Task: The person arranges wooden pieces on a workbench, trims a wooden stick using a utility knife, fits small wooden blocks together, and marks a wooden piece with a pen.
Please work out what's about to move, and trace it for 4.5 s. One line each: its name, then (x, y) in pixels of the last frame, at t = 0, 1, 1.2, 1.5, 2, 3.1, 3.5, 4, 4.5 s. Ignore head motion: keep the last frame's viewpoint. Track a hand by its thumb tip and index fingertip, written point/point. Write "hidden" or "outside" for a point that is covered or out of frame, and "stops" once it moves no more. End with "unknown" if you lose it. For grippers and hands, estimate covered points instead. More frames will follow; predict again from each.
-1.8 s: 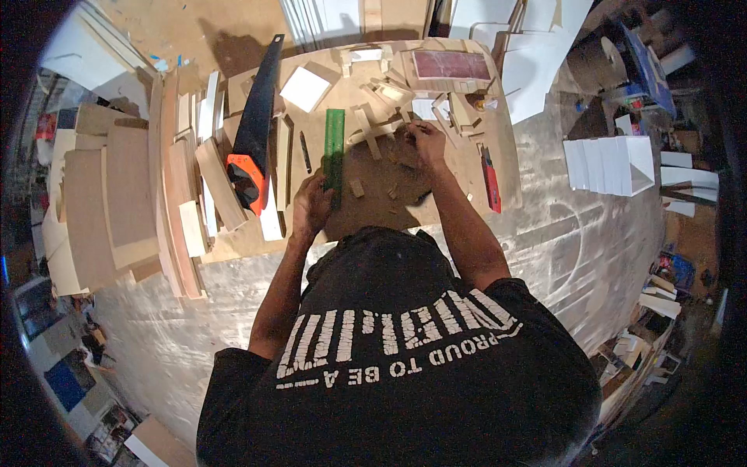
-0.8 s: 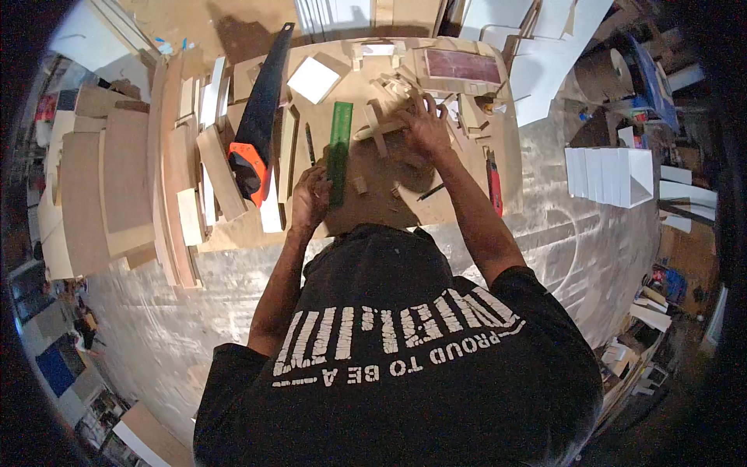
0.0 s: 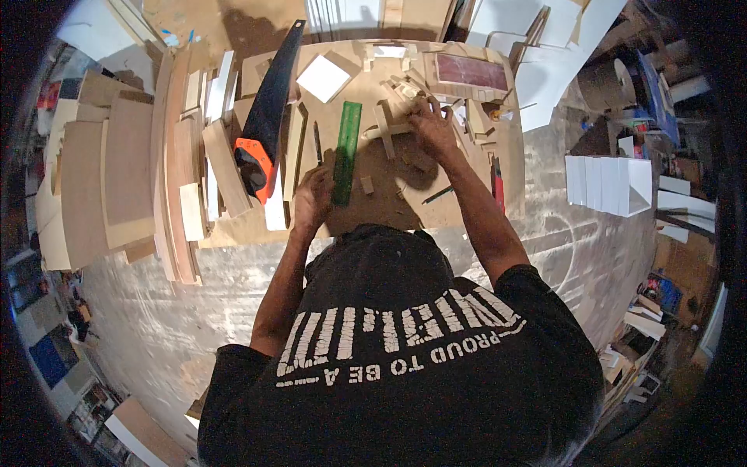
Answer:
short pale wooden strip: (294, 149) (294, 149) (294, 149) (294, 149) (294, 149) (294, 149) (294, 149) (302, 154) (299, 181)
flat tan wooden plank: (225, 168) (225, 168) (225, 168) (225, 168) (225, 168) (225, 168) (225, 168) (219, 155) (195, 169)
small wooden block: (366, 184) (365, 170) (368, 135) (370, 123) (368, 154) (342, 170) (349, 167) stops
left hand: (329, 184)/(326, 170) (293, 208)/(293, 197) (281, 212)/(282, 204) (285, 236)/(284, 226) (273, 245)/(267, 237) (282, 219)/(266, 207) (265, 221)/(254, 213) (244, 197)/(213, 179) (229, 190)/(214, 178)
right hand: (419, 126)/(413, 118) (366, 188)/(371, 164) (359, 173)/(362, 151) (367, 149)/(365, 126) (368, 167)/(368, 150) (336, 194)/(341, 171) (283, 196)/(280, 180) (309, 191)/(309, 172) (332, 217)/(332, 198)

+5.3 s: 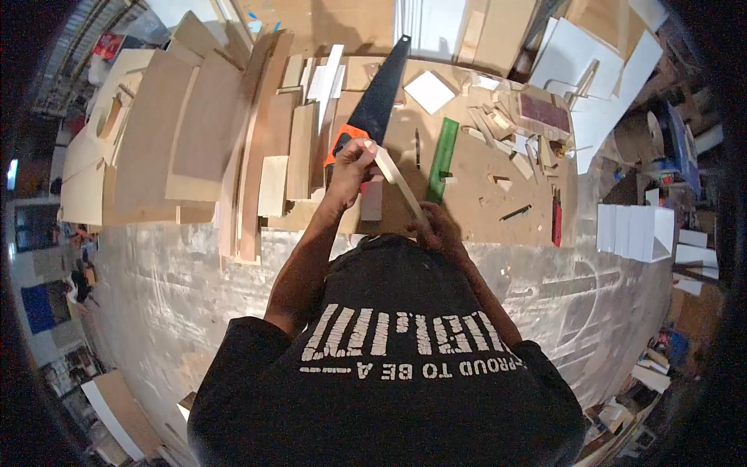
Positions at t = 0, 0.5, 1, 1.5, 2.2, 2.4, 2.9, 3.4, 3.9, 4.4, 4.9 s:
short pale wooden strip: (399, 187) (406, 162) (403, 165) stops
flat tan wooden plank: (302, 152) (300, 140) (283, 134) (265, 145) (282, 148) stops
large brown board: (142, 134) (142, 134) (142, 134) (142, 134) (142, 134) (142, 134) (142, 134) (144, 135) (100, 114) (108, 109) (128, 120)
medium brown board: (204, 119) (204, 119) (204, 119) (204, 119) (204, 119) (204, 119) (204, 119) (205, 120) (162, 100) (175, 87) (172, 114)
narrow yellowish plywood board: (196, 187) (196, 187) (196, 187) (196, 187) (196, 187) (196, 187) (196, 187) (180, 140) (147, 125) (156, 110) (167, 123)
left hand: (372, 147)/(375, 145) (318, 167)/(298, 147) (293, 161)/(278, 150) (261, 157)/(268, 153) (244, 154)/(230, 146) (249, 156)/(239, 144) (248, 149)/(240, 142) (250, 149)/(241, 141) (214, 150)/(192, 137) (198, 148)/(189, 136) (179, 179)/(176, 177)
right hand: (413, 221)/(416, 204) (412, 196)/(425, 185) (404, 196)/(418, 191) (336, 180)/(338, 152) (346, 192)/(350, 155) (346, 189)/(345, 155) (337, 174)/(342, 156) (258, 98)/(252, 88) (263, 68)/(261, 67) (254, 59)/(252, 59) (253, 57)/(261, 56)

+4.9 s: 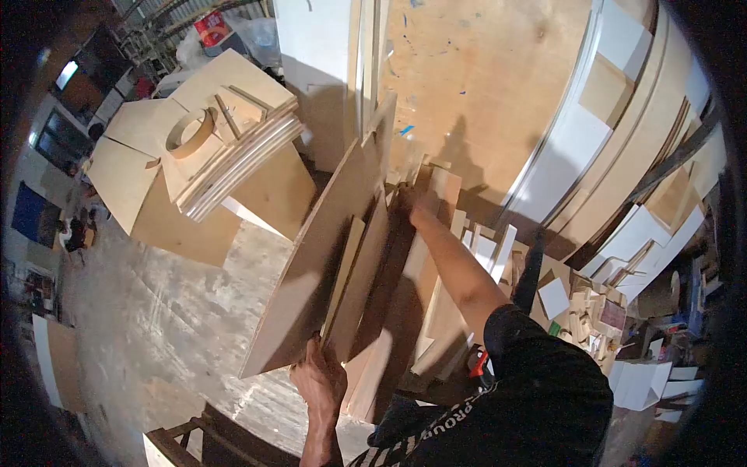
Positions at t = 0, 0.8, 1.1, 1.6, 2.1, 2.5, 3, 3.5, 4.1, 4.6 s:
long thin wooden stick: hidden (368, 291) (376, 278) (423, 230) (517, 202) (584, 249) (557, 303) (556, 320) (575, 338) (558, 382)
large brown board: (303, 269) (300, 273) (299, 271) (302, 279) (299, 280) (295, 262) (286, 266) (266, 300) (283, 258) (296, 251)
medium brown board: (362, 274) (355, 284) (356, 287) (372, 308) (370, 312) (360, 272) (369, 256) (360, 261) (367, 252) (360, 249)
narrow yellowish plywood board: (343, 278) (337, 278) (336, 282) (360, 304) (345, 309) (362, 257) (378, 252) (371, 228) hidden hidden
left hand: (328, 346)/(319, 337) (319, 359)/(310, 346) (315, 365)/(306, 350) (323, 384)/(314, 366) (313, 385)/(309, 377) (332, 330)/(321, 320) (333, 305)/(336, 289) (328, 285)/(334, 269) (350, 316)/(352, 291) (492, 402)/(507, 383)
right hand: (411, 183)/(414, 183) (407, 195)/(395, 183) (418, 186)/(409, 177) (443, 171)/(447, 162) (609, 142)/(616, 138) (686, 197)/(690, 191) (678, 238)/(685, 224) (687, 265)/(693, 249) (694, 295)/(700, 283) (655, 355)/(660, 348)

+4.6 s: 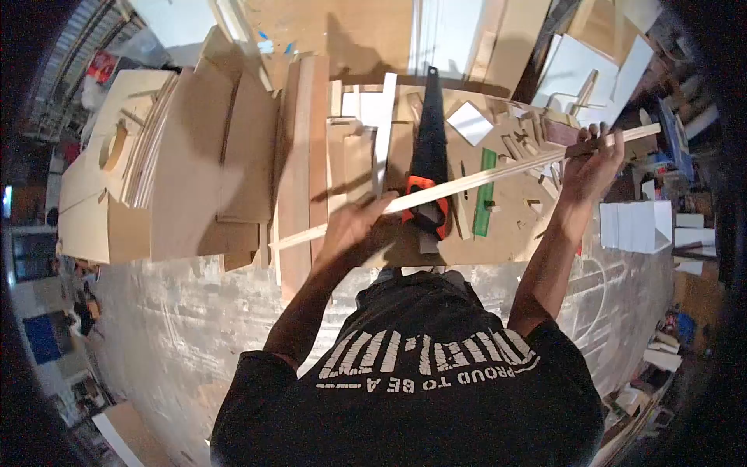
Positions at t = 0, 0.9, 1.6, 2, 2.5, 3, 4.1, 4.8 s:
long thin wooden stick: (467, 182) (432, 256) (436, 253) (445, 257) (494, 251) (518, 269) (507, 272) (490, 256)
left hand: (393, 225)/(397, 197) (365, 105)/(352, 105) (364, 102)/(361, 104) (365, 97)/(360, 99) (495, 236)/(491, 223) (511, 270)/(505, 273) (515, 280)/(512, 269) (504, 263)/(503, 253)
right hand: (607, 134)/(612, 128) (556, 248)/(548, 243) (553, 248)/(546, 246) (550, 256)/(545, 253) (557, 245)/(552, 239) (584, 257)/(584, 251) (580, 258)/(573, 264) (579, 250)/(589, 243)

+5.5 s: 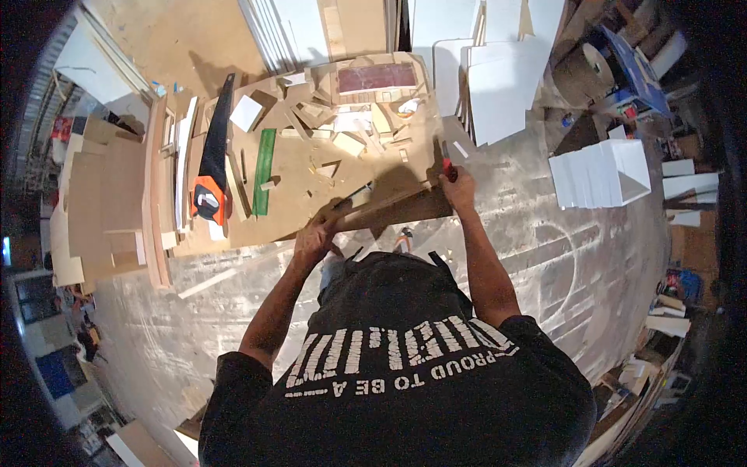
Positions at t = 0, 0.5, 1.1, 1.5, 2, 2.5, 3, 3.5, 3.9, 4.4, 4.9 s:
long thin wooden stick: (309, 233) (323, 229) (324, 222) (317, 232) (320, 239) (324, 247) (332, 249) (345, 260) (352, 265) (351, 265) (344, 263)
red utility knife: (448, 167) (454, 168) (449, 166) (442, 157) (428, 153) stops
left hand: (339, 231)/(341, 213) (344, 225)/(349, 202) (338, 222)/(347, 204) (338, 227)/(340, 215) (331, 241)/(331, 230) (336, 245)/(335, 237) (347, 249)/(342, 241) (352, 259)/(349, 251) (358, 260)/(355, 264) (357, 259)/(355, 264) (353, 253)/(349, 265)
right hand: (441, 175)/(450, 169) (453, 169)/(451, 169) (446, 167)/(444, 164) (439, 158)/(443, 156) (423, 158)/(435, 154) (421, 164)/(433, 159) (417, 166)/(422, 154) (420, 173)/(421, 161) (421, 174)/(420, 166) (416, 169)/(418, 167) (413, 168)/(414, 165)

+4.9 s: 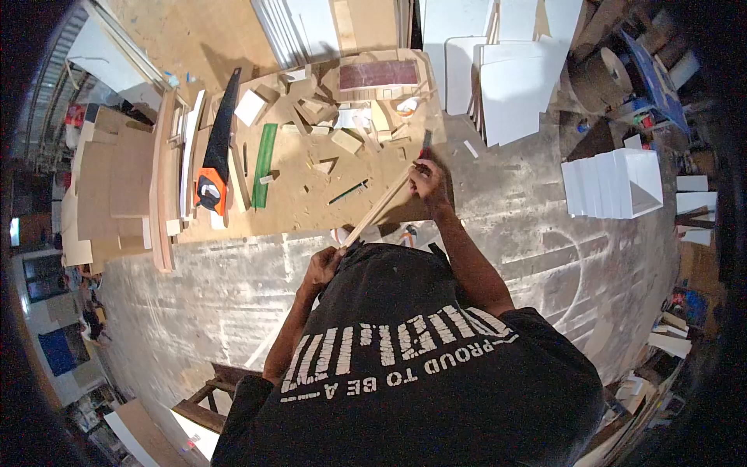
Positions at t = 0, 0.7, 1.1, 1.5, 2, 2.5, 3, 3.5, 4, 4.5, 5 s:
long thin wooden stick: (334, 259) (308, 239) (297, 220) (294, 216) (311, 212) (309, 207) (310, 204) (311, 199) (306, 198) (316, 205) (317, 209)
red utility knife: (423, 156) (423, 162) (422, 158) (425, 156) (451, 176) (423, 179) (419, 177) (423, 177) (423, 178) (430, 178) (440, 150)
left hand: (343, 250)/(339, 261) (332, 230)/(330, 222) (316, 214)/(318, 204) (317, 215)/(321, 198) (341, 219)/(351, 193) (343, 214)/(352, 190) (332, 213)/(340, 194) (334, 205)/(335, 183) (323, 203)/(324, 185) (339, 211)/(341, 189) (337, 214)/(342, 195)
right hand: (409, 168)/(410, 165) (421, 170)/(421, 166) (420, 173)/(427, 162) (416, 174)/(426, 167) (438, 192)/(443, 186) (418, 188)/(421, 168) (417, 189)/(422, 170) (417, 185)/(423, 172) (417, 190)/(425, 184) (422, 190)/(430, 184) (432, 158)/(439, 156)

